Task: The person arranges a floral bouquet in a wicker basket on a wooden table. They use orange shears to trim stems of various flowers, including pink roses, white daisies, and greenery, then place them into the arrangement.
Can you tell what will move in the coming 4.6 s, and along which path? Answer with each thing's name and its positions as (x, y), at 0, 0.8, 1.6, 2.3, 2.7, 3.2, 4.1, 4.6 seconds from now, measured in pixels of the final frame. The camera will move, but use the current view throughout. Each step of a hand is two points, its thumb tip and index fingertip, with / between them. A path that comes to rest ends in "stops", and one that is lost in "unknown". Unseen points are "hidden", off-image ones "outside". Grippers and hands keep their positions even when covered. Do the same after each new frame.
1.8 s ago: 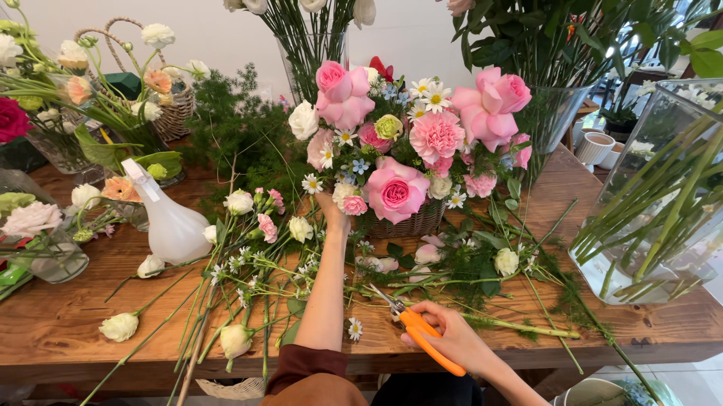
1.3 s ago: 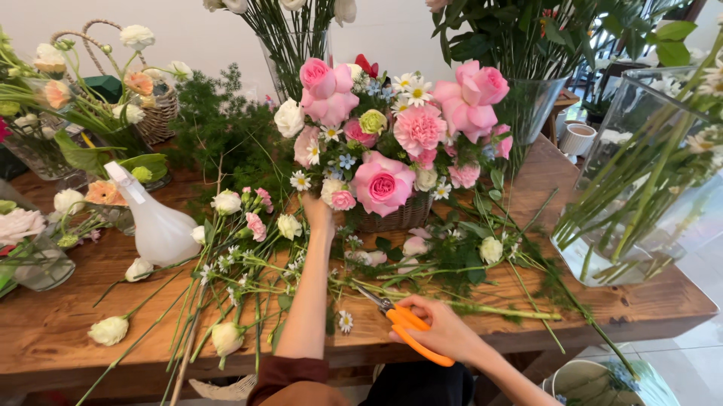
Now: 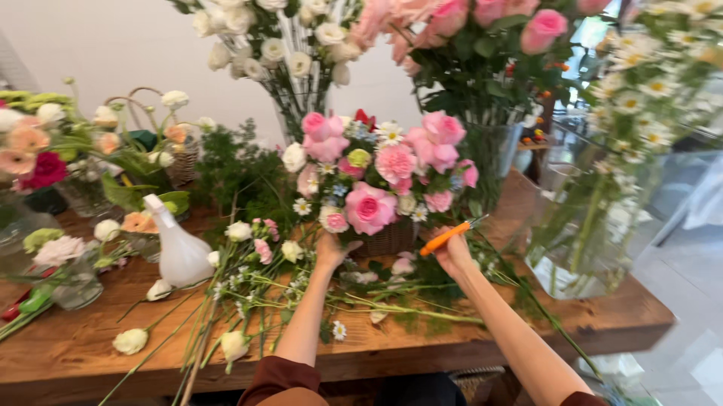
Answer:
orange-handled shears: (450, 235) (421, 235) (504, 262) (537, 308) (534, 302) (456, 273) (498, 226) (528, 271)
wicker basket of pink flowers: (380, 197) (364, 197) stops
left hand: (374, 240)/(342, 218) (335, 236)/(328, 217) (293, 270)/(289, 257) (294, 305)/(297, 296) (377, 320)/(380, 315) (335, 323)/(338, 317) (477, 168)/(483, 183) (552, 231)/(556, 197)
right hand: (431, 223)/(440, 221) (410, 231)/(409, 228) (480, 239)/(472, 235) (518, 310)/(523, 291) (531, 314)/(526, 285) (451, 293)/(446, 268) (477, 231)/(488, 222) (511, 276)/(519, 260)

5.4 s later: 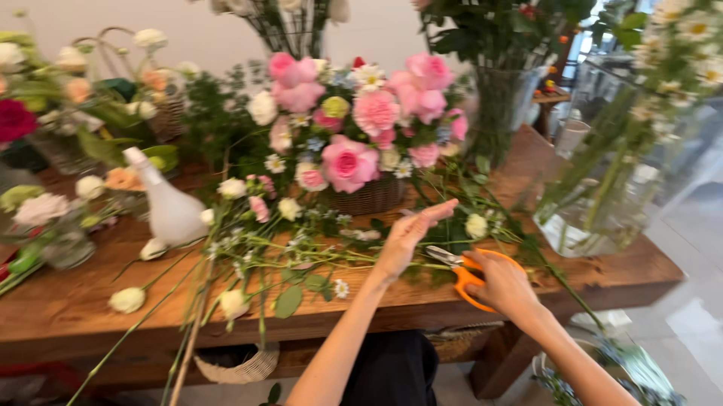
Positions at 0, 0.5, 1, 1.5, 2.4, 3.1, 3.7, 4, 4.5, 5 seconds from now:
left hand: (432, 213)/(460, 207) (406, 229)/(428, 217) (429, 232)/(450, 223) (409, 222)/(424, 208) (401, 222)/(416, 214) stops
right hand: (466, 290)/(463, 255) (463, 276)/(461, 258) (436, 252)/(433, 245) (446, 154)/(448, 149) (414, 145)/(413, 153) (416, 145)/(421, 159) (413, 141)/(421, 153) (416, 143)/(420, 150) stops

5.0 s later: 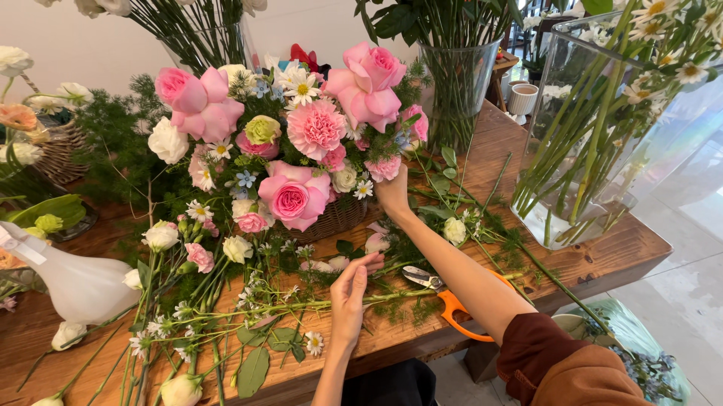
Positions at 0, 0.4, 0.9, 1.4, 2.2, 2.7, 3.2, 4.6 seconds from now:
orange-handled shears: (448, 295) (448, 295) (448, 295) (480, 270) (321, 329) (402, 316) (516, 331) hidden
left hand: (368, 262)/(384, 249) (358, 263)/(371, 247) (321, 342)/(338, 322) (296, 280)/(303, 257) (205, 350)/(186, 329) (299, 308)/(307, 294) (385, 362)/(379, 341) unknown
right hand: (367, 157)/(364, 157) (360, 178)/(360, 171) (463, 351)/(449, 285) (493, 301)/(466, 251) (329, 355)/(300, 329) (391, 370)/(390, 320) (520, 390)/(508, 342) unknown

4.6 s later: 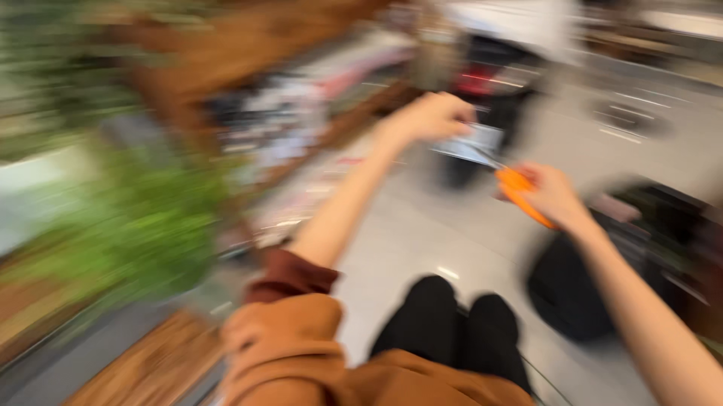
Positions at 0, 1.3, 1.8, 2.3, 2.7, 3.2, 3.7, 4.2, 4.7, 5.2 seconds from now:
orange-handled shears: (514, 186) (273, 236) (236, 234) (263, 202) (321, 134) (528, 100) outside outside outside outside
bunch of thin wispy green stems: hidden hidden (223, 203) (253, 185) (328, 112) (544, 70) outside outside outside outside
left hand: (477, 133)/(482, 129) (242, 232)/(231, 221) (198, 270)/(185, 245) (188, 275)/(175, 267) (205, 274)/(186, 271) (394, 205)/(381, 189) outside outside outside outside
right hand: (496, 197)/(501, 179) (248, 231)/(261, 226) (213, 229)/(227, 215) (234, 204)/(239, 195) (297, 126)/(312, 112) (504, 88)/(530, 72) outside outside outside outside

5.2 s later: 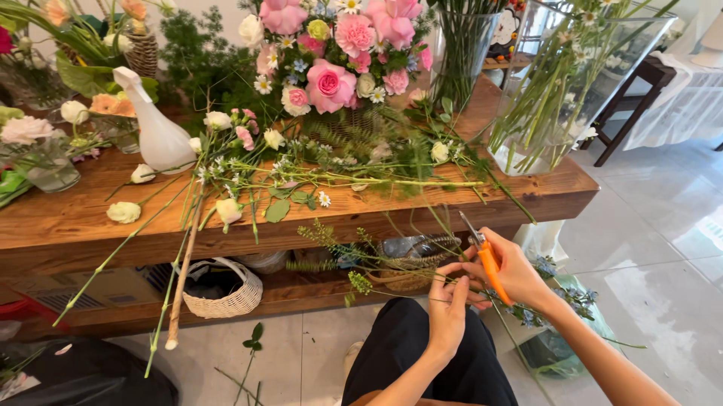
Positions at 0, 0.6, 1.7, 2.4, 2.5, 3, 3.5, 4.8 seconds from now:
orange-handled shears: (488, 263) (526, 223) (497, 155) (488, 156) (490, 151) (473, 191) (455, 192) (494, 170)
bunch of thin wispy green stems: (418, 254) (284, 289) (323, 171) (337, 167) (349, 167) (382, 194) (372, 198) (345, 225)
left hand: (467, 281)/(467, 273) (310, 282)/(311, 276) (361, 167)/(362, 163) (371, 158)/(371, 159) (382, 159)/(380, 160) (424, 183)/(422, 179) (401, 190)/(401, 187) (389, 217)/(387, 205)
right hand: (464, 266)/(485, 260) (513, 234)/(519, 231) (483, 155)/(491, 157) (486, 158)/(487, 147) (485, 151)/(485, 146) (465, 203)/(455, 176) (445, 199)/(436, 180) (488, 181)/(479, 160)

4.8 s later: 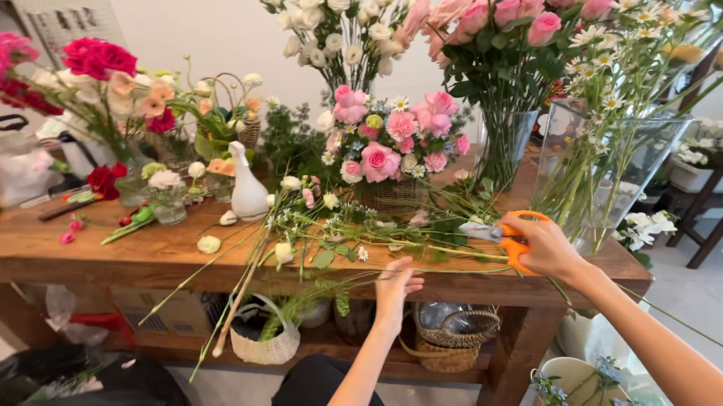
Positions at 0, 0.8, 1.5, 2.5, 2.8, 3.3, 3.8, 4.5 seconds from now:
orange-handled shears: (511, 238) (445, 228) (425, 234) (376, 252) (368, 246) (363, 248) (362, 253) (422, 229)
bunch of thin wispy green stems: (373, 274) (381, 221) (290, 176) (201, 116) (245, 129) (265, 119) (257, 146) (268, 193)
left hand: (412, 272)/(413, 262) (427, 205)/(442, 201) (310, 161)/(325, 168) (219, 104)/(214, 111) (266, 110)/(253, 130) (277, 114)/(267, 116) (266, 152)/(247, 123) (331, 177)/(341, 171)
right hand: (506, 248)/(496, 228) (447, 233)/(449, 233) (435, 243)/(419, 223) (368, 254)/(371, 241) (373, 256)/(364, 237) (373, 254)/(363, 240) (369, 261)/(361, 249) (404, 223)/(412, 223)

